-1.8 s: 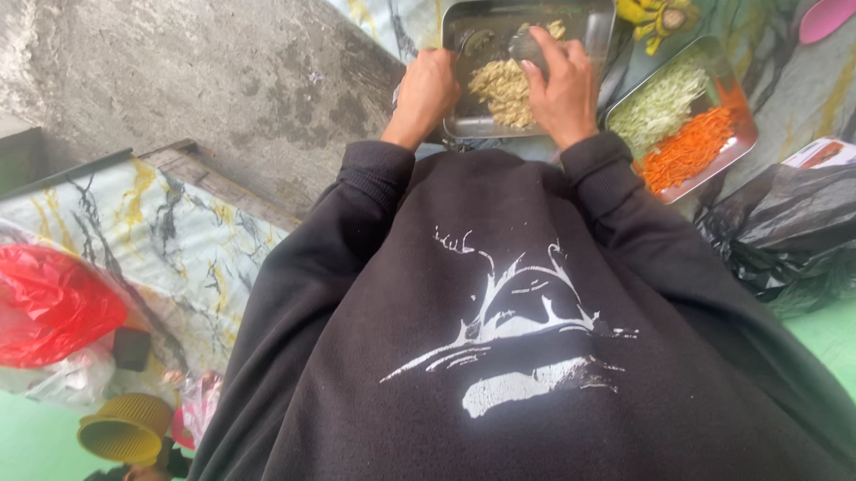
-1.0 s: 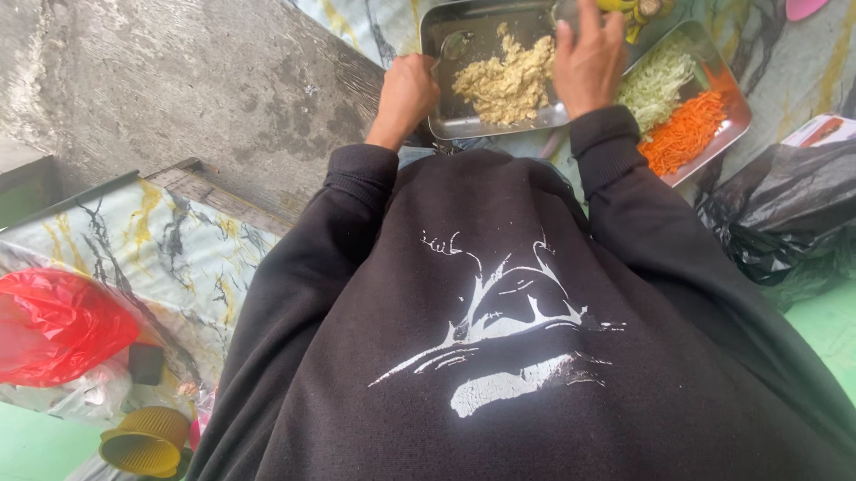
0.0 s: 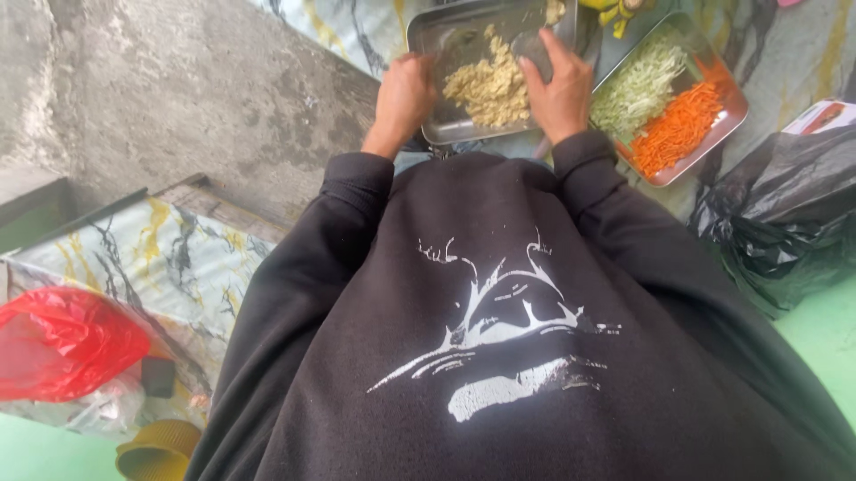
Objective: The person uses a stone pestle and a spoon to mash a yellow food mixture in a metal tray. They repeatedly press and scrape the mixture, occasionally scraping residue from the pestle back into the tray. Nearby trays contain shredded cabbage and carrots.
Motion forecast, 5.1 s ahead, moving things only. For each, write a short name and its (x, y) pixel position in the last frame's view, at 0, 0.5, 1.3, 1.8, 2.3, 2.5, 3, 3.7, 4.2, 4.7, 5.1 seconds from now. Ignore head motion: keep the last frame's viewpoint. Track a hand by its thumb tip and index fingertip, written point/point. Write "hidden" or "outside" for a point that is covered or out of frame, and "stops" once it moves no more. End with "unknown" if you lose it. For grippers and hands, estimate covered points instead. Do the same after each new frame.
dark stone pestle: (531, 51) (558, 89) (576, 95) (554, 80) (524, 48) (534, 43) (522, 47) (545, 33) (540, 48) (529, 51) (552, 26)
metal spoon: (447, 44) hidden hidden (484, 56) (475, 61) (468, 58) (468, 58) (469, 64) (471, 65) (472, 64) (470, 78)
metal tray of yellow mash: (491, 67) (500, 66) (500, 66) (500, 66) (522, 62) (530, 59) (532, 57) stops
left hand: (427, 69)/(436, 55) (510, 30)/(513, 22) (488, 43)/(494, 47) (449, 80)/(463, 68) (446, 84)/(456, 75) (446, 83)/(456, 77) (446, 80)/(454, 76) (445, 85)/(452, 77) (444, 86)/(450, 78) (444, 88)/(450, 80) (447, 90)/(453, 85)
right hand: (527, 58)/(547, 27) (548, 96)/(569, 69) (568, 99)/(592, 73) (546, 89)/(564, 57) (515, 68)/(526, 34) (528, 56)/(538, 25) (516, 61)/(524, 26) (541, 47)/(551, 11) (536, 63)/(538, 30) (527, 73)/(528, 39) (547, 35)/(556, 6)

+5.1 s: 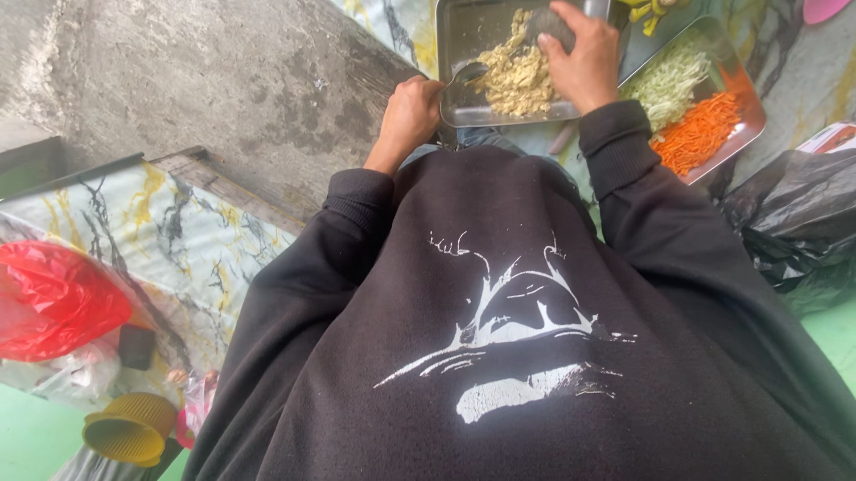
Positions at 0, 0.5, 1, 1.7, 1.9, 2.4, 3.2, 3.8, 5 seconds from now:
dark stone pestle: (550, 28) (553, 38) (545, 75) (602, 82) (595, 84) (600, 83) (597, 90) stops
metal spoon: (463, 75) (465, 93) (466, 99) (486, 76) (485, 96) (503, 89) hidden hidden (501, 55)
metal tray of yellow mash: (522, 57) (518, 55) (514, 60) (496, 57) stops
left hand: (439, 86)/(445, 80) (439, 98)/(448, 91) (437, 105)/(449, 100) (447, 91)/(454, 89) (451, 95)/(462, 93) (471, 84)/(475, 85) (470, 52)/(464, 47) (476, 42)/(480, 35) (480, 56)/(476, 58)
right hand: (544, 38)/(555, 8) (549, 56)/(554, 17) (542, 87)/(549, 58) (598, 93)/(622, 66) (594, 97)/(616, 71) (597, 92)/(621, 64) (594, 99)/(619, 71) (591, 103)/(614, 75) (587, 107)/(612, 82)

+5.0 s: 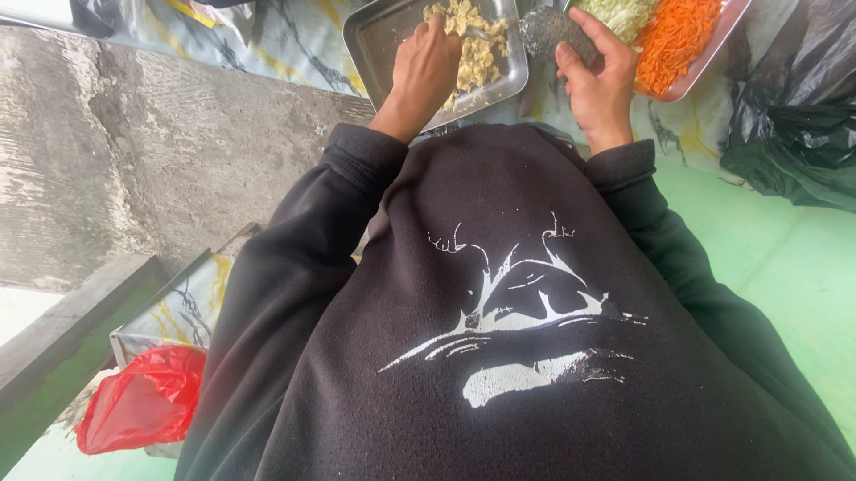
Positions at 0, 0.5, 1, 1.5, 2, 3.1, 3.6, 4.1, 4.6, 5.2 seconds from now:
dark stone pestle: (556, 35) (557, 38) (554, 40) (555, 40) (555, 41) (553, 43) (550, 42) (547, 49) stops
metal spoon: (461, 47) (468, 36) (469, 37) (471, 53) hidden (478, 54) (473, 46) (468, 37) (467, 47) (454, 37)
left hand: (443, 58)/(440, 61) (435, 59)/(442, 54) (433, 58)/(436, 56) (436, 64)/(450, 60) (448, 59)/(451, 62) (446, 50)/(448, 53) (435, 48)/(436, 50) (442, 50)/(442, 50) (427, 44)/(430, 42) (432, 35)/(429, 23)
right hand: (555, 51)/(569, 14) (555, 53)/(568, 17) (555, 56)/(568, 19) (557, 53)/(570, 16) (557, 53)/(569, 16) (555, 53)/(567, 18) (554, 52)/(564, 17) (547, 58)/(556, 24) stops

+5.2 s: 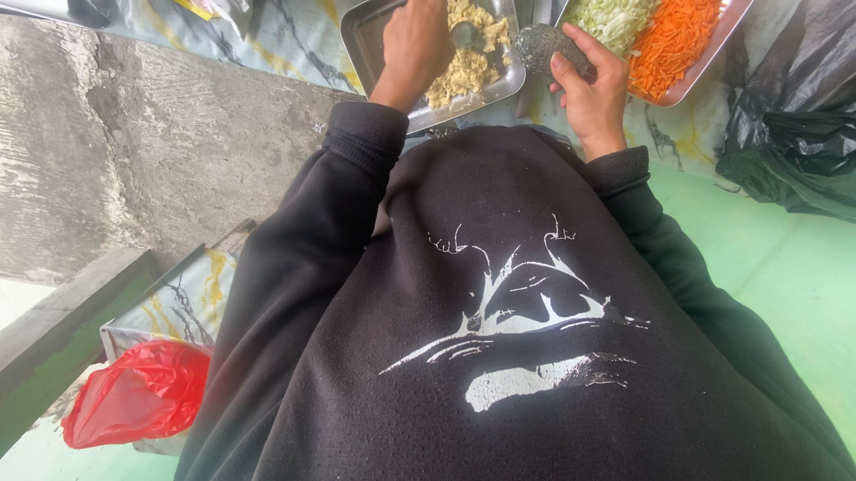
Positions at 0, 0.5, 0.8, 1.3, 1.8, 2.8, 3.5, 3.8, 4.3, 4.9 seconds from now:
metal spoon: (460, 35) (463, 28) (450, 15) (444, 17) (447, 18) (477, 61) (463, 76) (470, 67) (460, 64) (470, 72)
left hand: (438, 32)/(435, 20) (427, 26)/(427, 17) (408, 26)/(411, 28) (406, 21)/(408, 21) (410, 13)/(409, 15) (442, 51)/(446, 52) (428, 58)/(433, 60) (432, 61)/(433, 57) (424, 62)/(427, 65) (443, 79)/(444, 78)

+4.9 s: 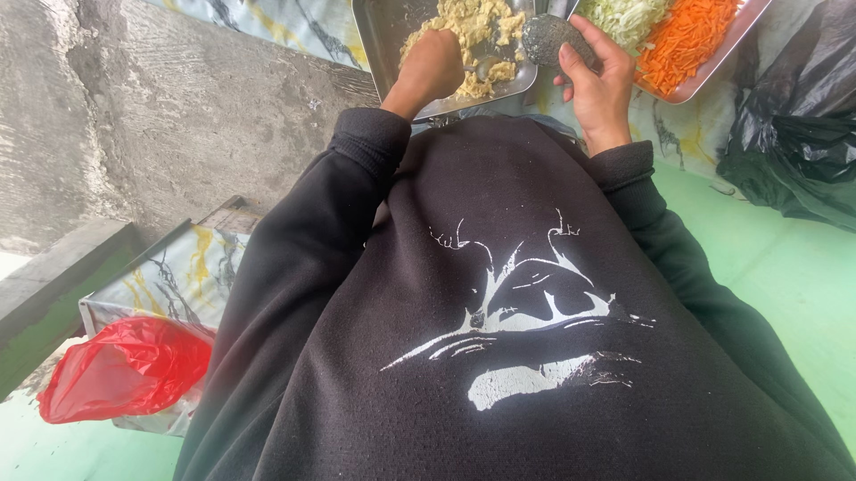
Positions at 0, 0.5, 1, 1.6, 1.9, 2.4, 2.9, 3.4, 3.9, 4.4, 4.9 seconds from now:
dark stone pestle: (556, 41) (552, 44) (460, 24) outside (435, 27) (456, 14) (538, 59) (568, 65) (565, 67) (556, 76) (536, 90)
metal spoon: (475, 59) (446, 49) (416, 38) (420, 35) (416, 42) (409, 36) (435, 61) (431, 32) (427, 30) (427, 51) (422, 40)
metal tray of yellow mash: (445, 44) (450, 45) (460, 34) (466, 31) (465, 35) (462, 32) (477, 50) (485, 41) stops
left hand: (447, 64)/(447, 62) (385, 36)/(391, 43) (399, 67)/(401, 64) (398, 60)/(402, 56) (399, 61)/(405, 55) (390, 62)/(397, 54) (417, 82)/(423, 54) (402, 87)/(406, 45) (407, 90)/(409, 49) (399, 94)/(411, 54) (396, 85)/(400, 53)
right hand: (560, 51)/(570, 17) (557, 52)/(564, 18) (461, 42)/(457, 7) outside (441, 33)/(435, 2) outside (571, 41)/(541, 45) (603, 54)/(572, 47) (598, 53)/(570, 47) (593, 59)/(563, 54) (569, 81)/(542, 70)

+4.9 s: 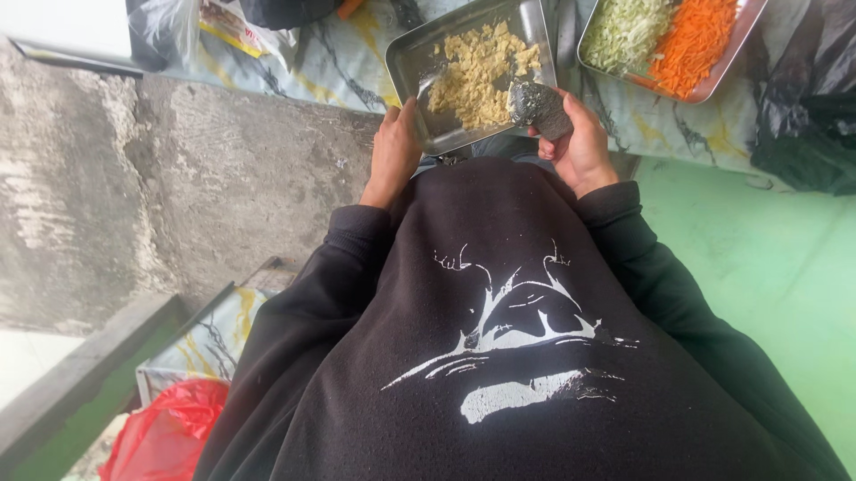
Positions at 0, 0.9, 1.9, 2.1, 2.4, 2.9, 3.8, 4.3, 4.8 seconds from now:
dark stone pestle: (539, 108) (554, 99) (543, 105) (538, 104) (536, 106) (535, 109) (566, 109) (563, 106) (556, 115)
metal spoon: (428, 83) (507, 94) (500, 71) (481, 82) (497, 71) (492, 61) (426, 52) (421, 73) (422, 89)
left hand: (409, 125)/(410, 97) (456, 142)/(465, 119) (454, 126)/(458, 105) (444, 123)/(449, 102) (453, 122)/(458, 103) (448, 116)/(453, 104) (399, 105)/(401, 87) (402, 115)/(398, 100) (403, 123)/(398, 123)
right hand: (569, 95)/(542, 89) (590, 93)/(553, 95) (576, 103)/(560, 78) (562, 110)/(556, 81) (546, 129)/(555, 94) (540, 145)/(551, 105) (594, 124)/(590, 87) (591, 123)/(585, 88) (585, 127)/(580, 92)

